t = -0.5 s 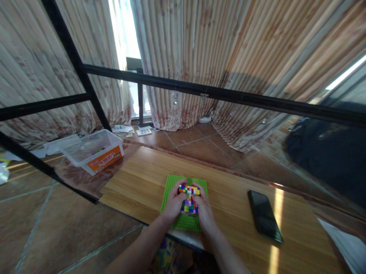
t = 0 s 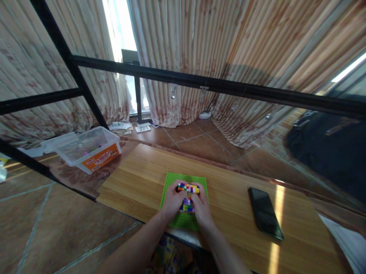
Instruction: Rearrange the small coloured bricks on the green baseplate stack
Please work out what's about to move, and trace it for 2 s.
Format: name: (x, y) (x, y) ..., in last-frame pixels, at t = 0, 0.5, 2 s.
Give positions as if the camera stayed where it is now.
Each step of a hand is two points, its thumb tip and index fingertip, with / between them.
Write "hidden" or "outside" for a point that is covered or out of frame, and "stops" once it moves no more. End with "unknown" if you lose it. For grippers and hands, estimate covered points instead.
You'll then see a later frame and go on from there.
left hand: (185, 195)/(188, 186) (186, 199)/(185, 182) (187, 207)/(181, 183)
right hand: (192, 194)/(191, 186) (192, 199)/(192, 182) (188, 200)/(194, 183)

